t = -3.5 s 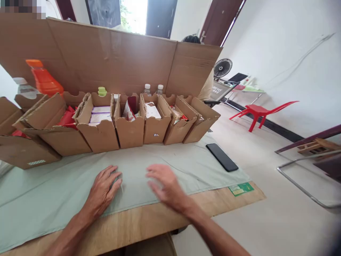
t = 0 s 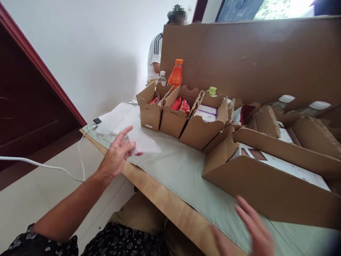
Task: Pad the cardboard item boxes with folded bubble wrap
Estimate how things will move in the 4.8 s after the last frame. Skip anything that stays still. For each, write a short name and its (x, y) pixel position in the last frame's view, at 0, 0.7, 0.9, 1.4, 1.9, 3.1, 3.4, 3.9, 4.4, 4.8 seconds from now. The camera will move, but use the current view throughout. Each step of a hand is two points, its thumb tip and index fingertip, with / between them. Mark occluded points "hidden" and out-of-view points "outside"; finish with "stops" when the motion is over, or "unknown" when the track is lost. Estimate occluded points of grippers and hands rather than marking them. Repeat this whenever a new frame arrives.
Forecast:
bubble wrap strip: (137, 139) (171, 220) (175, 220) (178, 186) (177, 175) (180, 181) (183, 184) (182, 183) (189, 208) (241, 233)
left hand: (138, 143)/(134, 129) (160, 175)/(161, 168) (169, 168)/(174, 163) (165, 179)/(171, 170) (163, 189)/(170, 172) (167, 187)/(171, 180) (168, 193)/(175, 183) (168, 185)/(169, 169) (181, 211)/(192, 198) (208, 213)/(219, 190)

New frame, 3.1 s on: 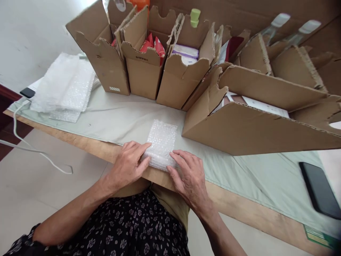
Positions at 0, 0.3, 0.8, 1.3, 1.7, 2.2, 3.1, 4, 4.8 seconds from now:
cardboard box holding a white carton: (256, 114) (256, 114) (256, 114) (256, 114) (256, 114) (256, 114) (256, 114) (260, 123) (263, 145)
bubble wrap strip: (161, 146) (164, 148) (163, 146) (171, 172) (223, 185) (251, 85) (223, 102) (216, 103) (188, 138)
left hand: (147, 155)/(152, 146) (149, 161)/(155, 149) (148, 153)/(147, 137) (163, 175)/(174, 160) (190, 174)/(203, 148) (220, 115)/(232, 114) (219, 116)/(239, 110) (221, 140)/(215, 110) (191, 170)/(183, 135)
right hand: (169, 165)/(167, 156) (165, 162)/(162, 153) (170, 155)/(166, 147) (180, 190)/(183, 149) (224, 184)/(224, 173) (272, 76)/(275, 77) (221, 102)/(232, 108) (274, 149)/(265, 142) (277, 187)/(264, 161)

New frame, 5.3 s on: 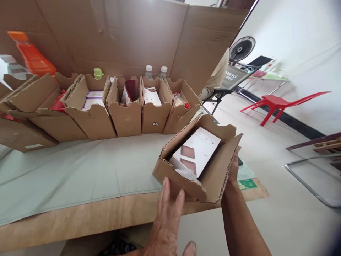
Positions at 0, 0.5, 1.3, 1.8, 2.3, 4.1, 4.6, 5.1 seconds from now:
cardboard box holding a white carton: (183, 155) (214, 161) (208, 109) (202, 105) stops
cardboard box holding a red snack bag: (182, 105) (182, 105) (182, 105) (181, 106) (233, 179) (133, 127) stops
bubble wrap strip: (162, 173) (210, 180) hidden hidden hidden hidden hidden hidden
left hand: (183, 238)/(180, 189) (172, 190)/(174, 163) (188, 169)/(192, 163) (183, 164)/(187, 158) (163, 165)/(159, 138) (57, 169)/(56, 154) outside outside

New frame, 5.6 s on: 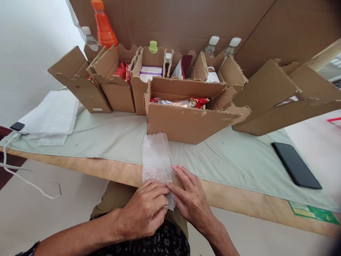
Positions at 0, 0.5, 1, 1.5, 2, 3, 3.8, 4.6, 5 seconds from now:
bubble wrap strip: (158, 165) (163, 172) (161, 169) (164, 166) (166, 164) (161, 174) (243, 83) (208, 120) (208, 120)
left hand: (164, 206)/(169, 212) (145, 210)/(154, 177) (147, 179)/(151, 163) (148, 181)/(154, 174) (154, 176)/(158, 167) (161, 177)/(165, 169) (170, 165)/(180, 159) (163, 165)/(170, 155) (154, 132)/(142, 112)
right hand: (177, 190)/(166, 185) (172, 198)/(165, 190) (164, 204)/(163, 195) (169, 185)/(164, 178) (170, 181)/(165, 175) (172, 188)/(177, 166) (262, 74)/(265, 76) unknown

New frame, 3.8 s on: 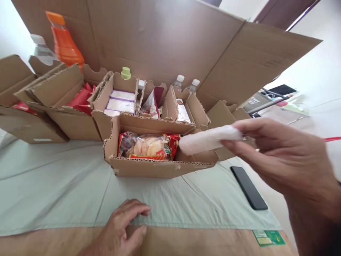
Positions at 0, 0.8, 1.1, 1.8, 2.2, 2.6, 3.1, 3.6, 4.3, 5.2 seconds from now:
cardboard box holding a red snack bag: (160, 148) (160, 148) (160, 148) (117, 170) (178, 206) (184, 207) (278, 224) (250, 189) (251, 166) (223, 138)
bubble wrap strip: (209, 139) (178, 159) (178, 159) (162, 178) (201, 230) (205, 234) hidden hidden hidden hidden
left hand: (140, 221)/(151, 212) (131, 218)/(140, 202) (119, 175)/(105, 148) (82, 212)/(63, 175) (132, 212)/(128, 177) (138, 204)/(133, 174) (165, 205)/(168, 177) (161, 210)/(173, 187) (161, 210)/(173, 190) (159, 211)/(172, 201)

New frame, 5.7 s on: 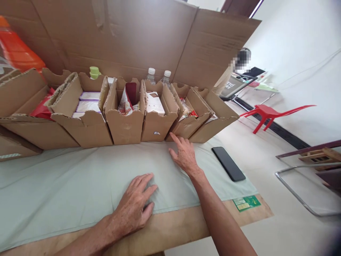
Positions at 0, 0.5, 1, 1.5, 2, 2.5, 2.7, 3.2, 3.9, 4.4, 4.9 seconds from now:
cardboard box holding a white carton: (158, 112) (157, 111) (209, 186) (139, 156) (143, 141) stops
bubble wrap strip: hidden hidden hidden hidden hidden outside outside outside outside (74, 213) (113, 204)
left hand: (146, 202)/(157, 190) (143, 190)/(150, 174) (138, 178)/(128, 150) (103, 196)/(96, 170) (106, 178)/(98, 151) (57, 221)/(69, 197) (59, 223)/(70, 205) (66, 213)/(67, 189) outside/(14, 200) (53, 217)/(60, 195) (95, 224)/(101, 203)
right hand: (171, 148)/(170, 134) (161, 121)/(158, 118) outside/(314, 225) (172, 188)/(173, 172) (159, 167)/(164, 156) unknown

